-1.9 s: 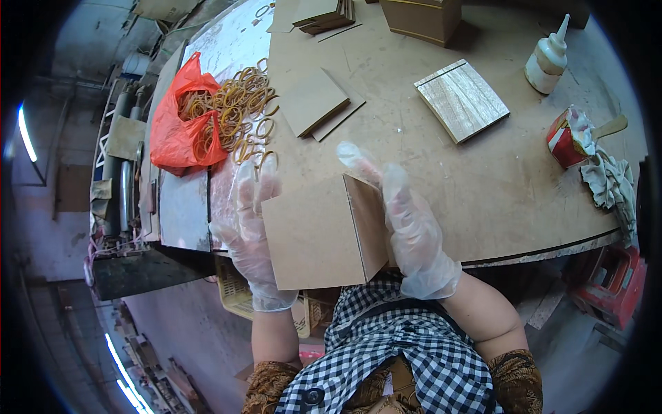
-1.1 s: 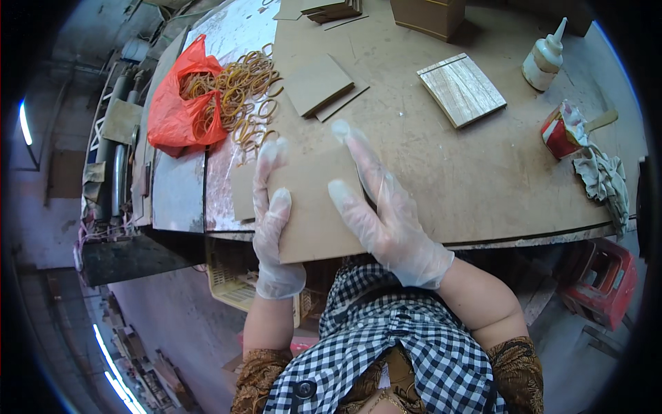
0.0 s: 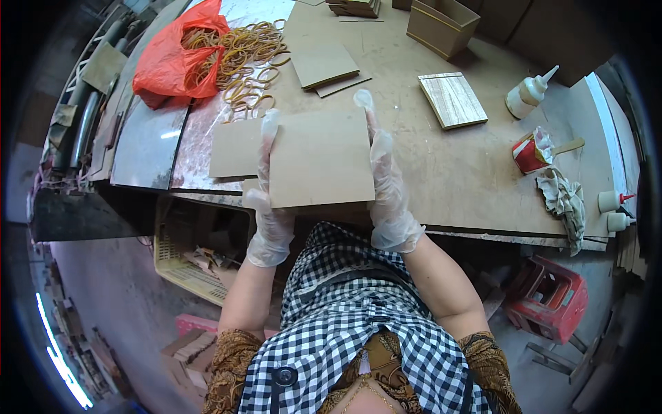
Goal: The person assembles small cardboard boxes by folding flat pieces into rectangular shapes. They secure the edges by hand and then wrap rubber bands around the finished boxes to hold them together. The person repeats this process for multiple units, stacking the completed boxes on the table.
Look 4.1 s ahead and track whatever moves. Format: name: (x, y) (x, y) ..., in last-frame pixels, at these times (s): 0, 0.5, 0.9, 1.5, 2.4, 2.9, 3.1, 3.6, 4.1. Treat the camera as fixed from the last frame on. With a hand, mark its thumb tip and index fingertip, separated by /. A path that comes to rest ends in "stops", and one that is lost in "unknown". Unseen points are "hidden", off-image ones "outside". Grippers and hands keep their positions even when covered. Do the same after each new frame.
small open cardboard box: (322, 158) (342, 153) (352, 140) (360, 155) (358, 153) (372, 174) (375, 181) (372, 176) (361, 159)
left hand: (247, 194)/(270, 130) (277, 92)/(300, 112) (250, 107)/(290, 99) (268, 134)/(311, 115) (293, 209)/(299, 117) (317, 221)/(309, 122) (323, 219)/(312, 120) (316, 228)/(303, 123) (321, 237)/(279, 104)
right hand: (385, 140)/(365, 110) (384, 86)/(379, 127) (434, 104)/(413, 91) (426, 110)/(381, 105) (406, 204)/(405, 98) (392, 206)/(373, 119) (392, 199)/(377, 128) (393, 202)/(375, 123) (409, 214)/(392, 110)

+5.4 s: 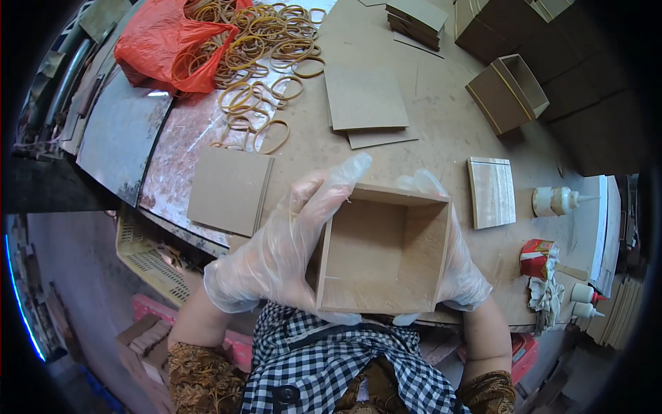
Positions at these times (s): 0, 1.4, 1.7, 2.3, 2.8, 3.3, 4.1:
small open cardboard box: (383, 249) (371, 284) (389, 276) (389, 276) (395, 277) (380, 286) (391, 250)
left hand: (346, 310)/(355, 179) (393, 153)/(385, 107) (337, 84)/(350, 85) (373, 119)/(377, 112) (362, 206)/(383, 158) (353, 216)/(377, 167) (323, 199)/(352, 155)
right hand: (400, 317)/(423, 183) (344, 224)/(428, 126) (522, 145)/(475, 116) (419, 191)/(449, 141) (408, 223)/(456, 171) (384, 222)/(442, 170) (460, 230)/(434, 194)

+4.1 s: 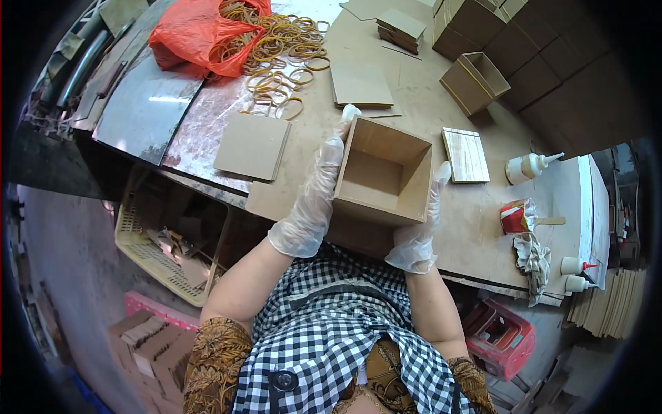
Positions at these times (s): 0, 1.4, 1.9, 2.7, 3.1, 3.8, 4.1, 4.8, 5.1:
small open cardboard box: (384, 172) (388, 170) (394, 181) (362, 147) (345, 92) (345, 92) (345, 92) (332, 121) (333, 130)
wood-grain cardboard panel: hidden hidden hidden (370, 200) (360, 155) (366, 184) stops
wood-grain cardboard panel: hidden hidden hidden (413, 182) (399, 183) (407, 186) (388, 184) stops
left hand: (332, 138)/(350, 119) (323, 151)/(329, 119) (335, 169)/(326, 132) (321, 185)/(330, 178) (352, 192)/(363, 191) (272, 165)/(260, 137) (299, 127)/(271, 86) (298, 130)/(294, 110) (305, 144)/(298, 122)
right hand: (439, 177)/(415, 155) (431, 168)/(409, 144) (430, 158)/(411, 153) (425, 145)/(402, 142) (419, 148)/(395, 153) (415, 158)/(413, 151) (399, 129)/(418, 100) (367, 118)/(377, 93) (362, 236)/(390, 166)

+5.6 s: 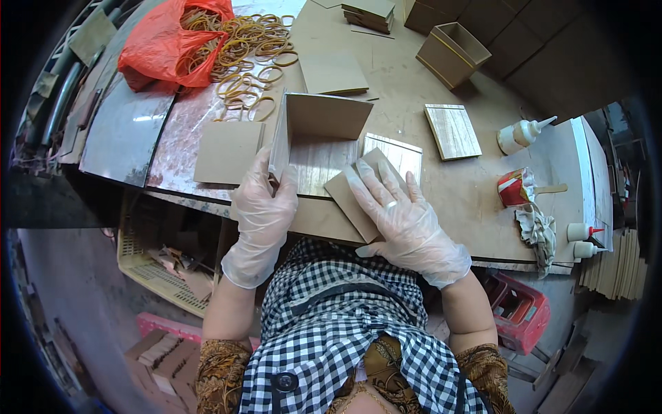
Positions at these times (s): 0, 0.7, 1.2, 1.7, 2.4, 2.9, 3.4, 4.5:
small open cardboard box: (319, 140) (318, 146) (318, 146) (317, 146) (327, 153) (334, 164) (334, 171) (334, 174)
wood-grain cardboard panel: (364, 195) (424, 167) (420, 164) (396, 161) (379, 156) (375, 154) (378, 157) (379, 162)
left hand: (289, 172)/(277, 147) (285, 209)/(249, 178) (275, 210)/(238, 183) (228, 131)/(276, 105) (262, 128)/(290, 117) (262, 144)/(284, 125) (263, 150)/(282, 123) (263, 139)/(284, 121)
right hand: (366, 249)/(356, 177) (477, 171)/(465, 162) (469, 172)/(454, 161) (392, 178)/(398, 160) (370, 182)/(381, 155) (369, 180)/(386, 143) (369, 183)/(385, 147) (367, 184)/(384, 149)

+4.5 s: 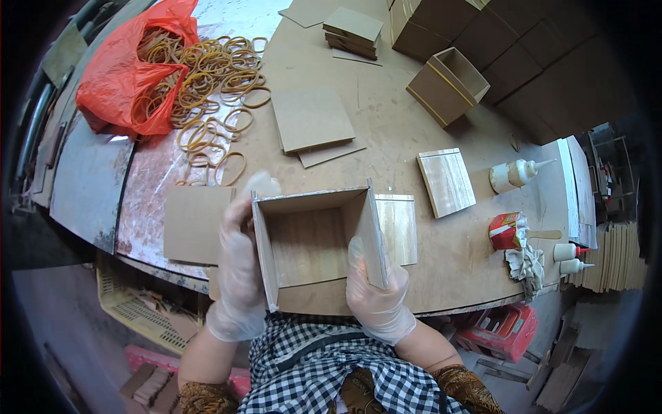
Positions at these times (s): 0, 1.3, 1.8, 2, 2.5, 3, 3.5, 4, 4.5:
wood-grain cardboard panel: (367, 233) (367, 238) (365, 241) (365, 241) (364, 245) (365, 248) (362, 267) stops
wood-grain cardboard panel: (396, 229) (396, 229) (396, 229) (396, 229) (396, 229) (396, 229) (374, 235) (432, 240) (392, 248)
left hand: (232, 224)/(254, 187) (231, 187)/(295, 188) (205, 242)/(232, 195) (255, 293)/(221, 209) (287, 298)/(264, 210) (285, 300)/(253, 214) (296, 309)/(240, 291) (328, 363)/(322, 356) (349, 345)/(366, 344)
right hand: (353, 253)/(373, 219) (342, 259)/(368, 220) (395, 282)/(403, 193) (365, 306)/(386, 198) (347, 296)/(344, 212) (353, 293)/(368, 199) (370, 261)/(379, 165) (417, 254)/(473, 178) (378, 279)/(420, 197)

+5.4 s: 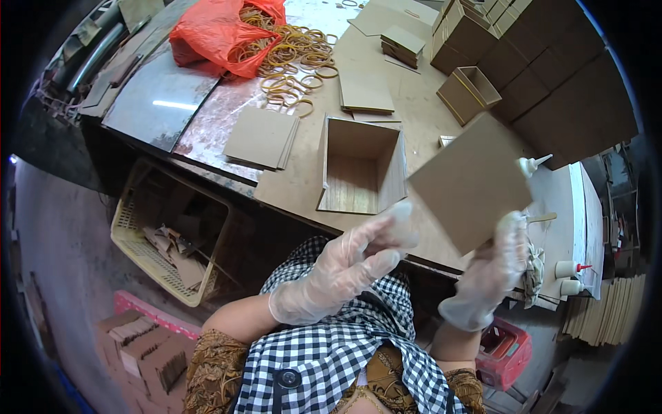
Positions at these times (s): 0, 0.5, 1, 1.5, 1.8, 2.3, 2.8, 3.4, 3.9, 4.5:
small open cardboard box: (360, 167) (360, 167) (360, 167) (360, 167) (360, 167) (360, 167) (360, 167) (329, 167) (336, 172) (341, 175)
wood-grain cardboard panel: (472, 183) (420, 205) (438, 201) (434, 186) (404, 168) (396, 162) (382, 157) (365, 142) (372, 143) (375, 146)
left hand: (386, 261)/(397, 224) (393, 249)/(400, 244) (330, 190)/(332, 159) (310, 164)/(312, 158) (300, 189)/(293, 168) (327, 182)/(328, 183) (279, 180)/(294, 192) (333, 229)/(316, 124) (331, 220)/(325, 122) (335, 224)/(327, 124)
right hand: (509, 220)/(502, 214) (402, 259)/(404, 235) (452, 227)/(457, 196) (451, 213)/(450, 184) (417, 192)/(417, 161) (413, 196)/(410, 167) (392, 188)/(393, 157) (349, 190)/(344, 155) (352, 186)/(343, 152) (356, 189)/(344, 157)

